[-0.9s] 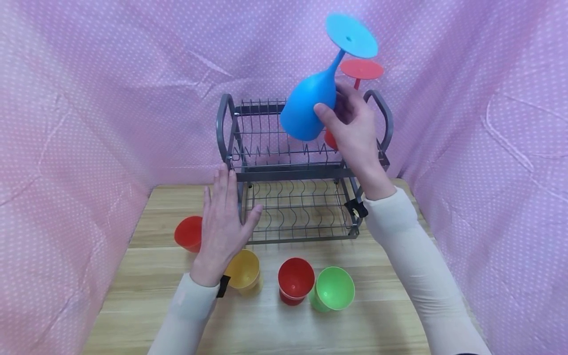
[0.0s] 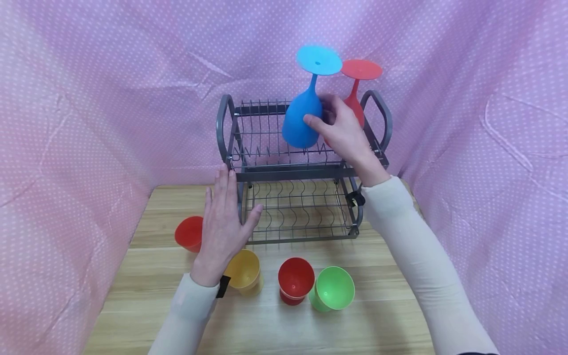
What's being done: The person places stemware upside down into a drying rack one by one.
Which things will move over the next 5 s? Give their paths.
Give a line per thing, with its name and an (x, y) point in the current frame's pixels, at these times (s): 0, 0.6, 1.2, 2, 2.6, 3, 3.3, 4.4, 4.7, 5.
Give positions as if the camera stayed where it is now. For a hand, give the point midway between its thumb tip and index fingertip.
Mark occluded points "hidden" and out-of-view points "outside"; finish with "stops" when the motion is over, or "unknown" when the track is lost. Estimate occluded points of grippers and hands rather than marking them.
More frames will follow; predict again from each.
right hand: (309, 104) (309, 110) (307, 109) (321, 111) (341, 129) (349, 152) (353, 172) (341, 227) (342, 237) (341, 250)

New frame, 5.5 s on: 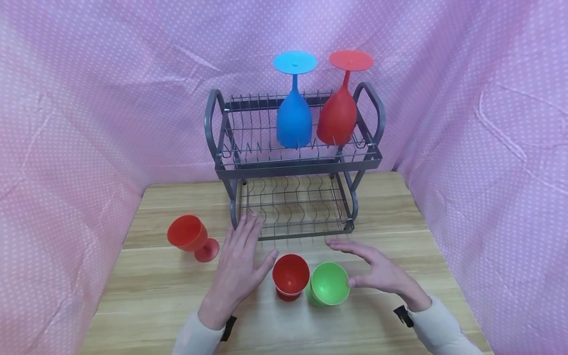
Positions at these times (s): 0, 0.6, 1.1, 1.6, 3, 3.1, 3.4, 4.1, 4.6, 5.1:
green plastic wine glass: (328, 285) (328, 285) (328, 285) (330, 272) (325, 230) (323, 229) (317, 228) (305, 229) stops
left hand: (267, 238) (268, 242) (266, 242) (266, 240) (261, 229) (261, 228) (260, 227) (265, 225) (273, 229) (280, 230)
right hand: (336, 267) (336, 281) (332, 286) (335, 272) (322, 232) (320, 231) (314, 231) (297, 235) (288, 237) (285, 238)

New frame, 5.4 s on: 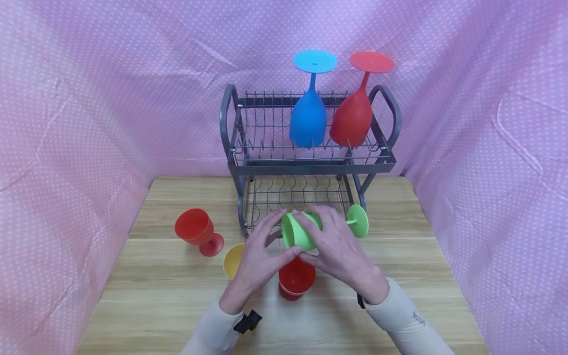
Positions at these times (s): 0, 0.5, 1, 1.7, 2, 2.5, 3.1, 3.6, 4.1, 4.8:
green plastic wine glass: (312, 229) (307, 224) (303, 219) (299, 214) (301, 214) (303, 213) (303, 211) (310, 205) (314, 202) (315, 183)
left hand: (291, 230) (284, 226) (271, 224) (263, 223) (266, 222) (268, 223) (270, 222) (255, 211) (245, 200) (242, 183)
right hand: (293, 237) (296, 236) (321, 233) (321, 227) (319, 220) (318, 209) (315, 209) (322, 201) (327, 196) (327, 178)

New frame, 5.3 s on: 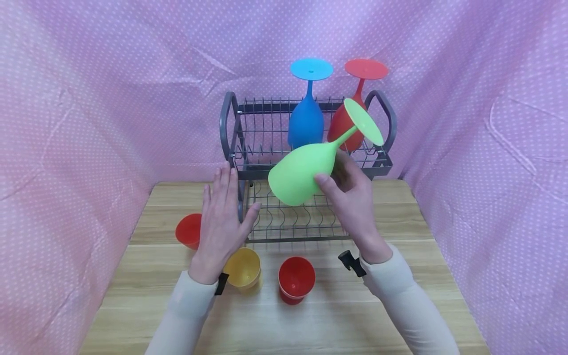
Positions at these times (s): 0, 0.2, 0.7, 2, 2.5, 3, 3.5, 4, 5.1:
green plastic wine glass: (309, 168) (306, 159) (298, 145) (271, 101) (261, 99) (258, 108) (259, 116) stops
right hand: (321, 160) (317, 151) (307, 136) (274, 90) (260, 88) (256, 98) (257, 105) (256, 106) (281, 125)

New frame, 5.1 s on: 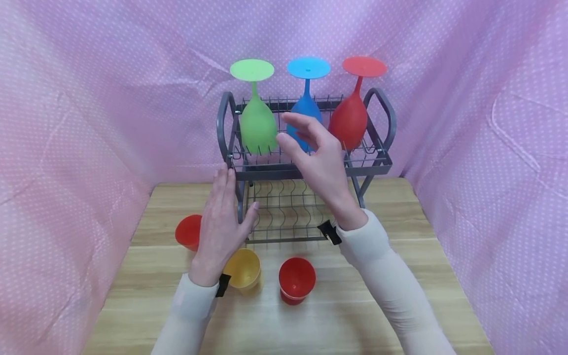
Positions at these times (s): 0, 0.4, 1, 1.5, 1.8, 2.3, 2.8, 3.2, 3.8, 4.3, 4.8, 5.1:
red plastic wine glass: (296, 281) (296, 281) (296, 281) (296, 281) (296, 281) (296, 281) (296, 281) (296, 281) (298, 277) (308, 263) (317, 250) (318, 245)
left hand: (241, 188) (241, 190) (235, 210) (238, 231) (244, 236) (248, 239) (249, 238) unknown
right hand: (280, 126) (302, 146) (319, 177) (312, 216) (306, 232) (304, 255) (303, 273) (299, 280) (299, 281) (309, 266) (317, 253) (319, 249)

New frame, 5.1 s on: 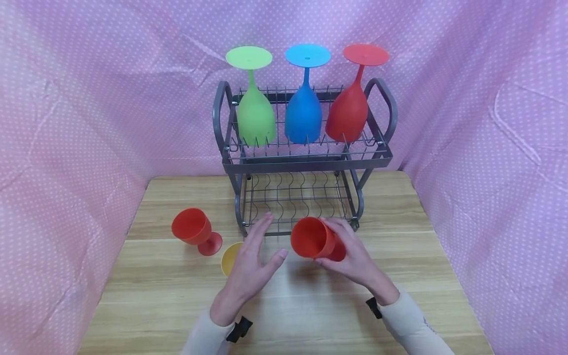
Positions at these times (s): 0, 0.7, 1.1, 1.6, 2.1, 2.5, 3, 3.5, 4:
red plastic wine glass: (317, 240) (316, 236) (315, 236) (314, 236) (307, 227) (305, 220) (303, 217) (308, 218) (310, 218)
left hand: (278, 233) (289, 233) (296, 237) (298, 238) (286, 231) (282, 229) (279, 228) (282, 230) (285, 231)
right hand: (317, 243) (311, 244) (307, 245) (304, 246) (304, 243) (318, 241) (320, 231) (324, 216) (321, 213)

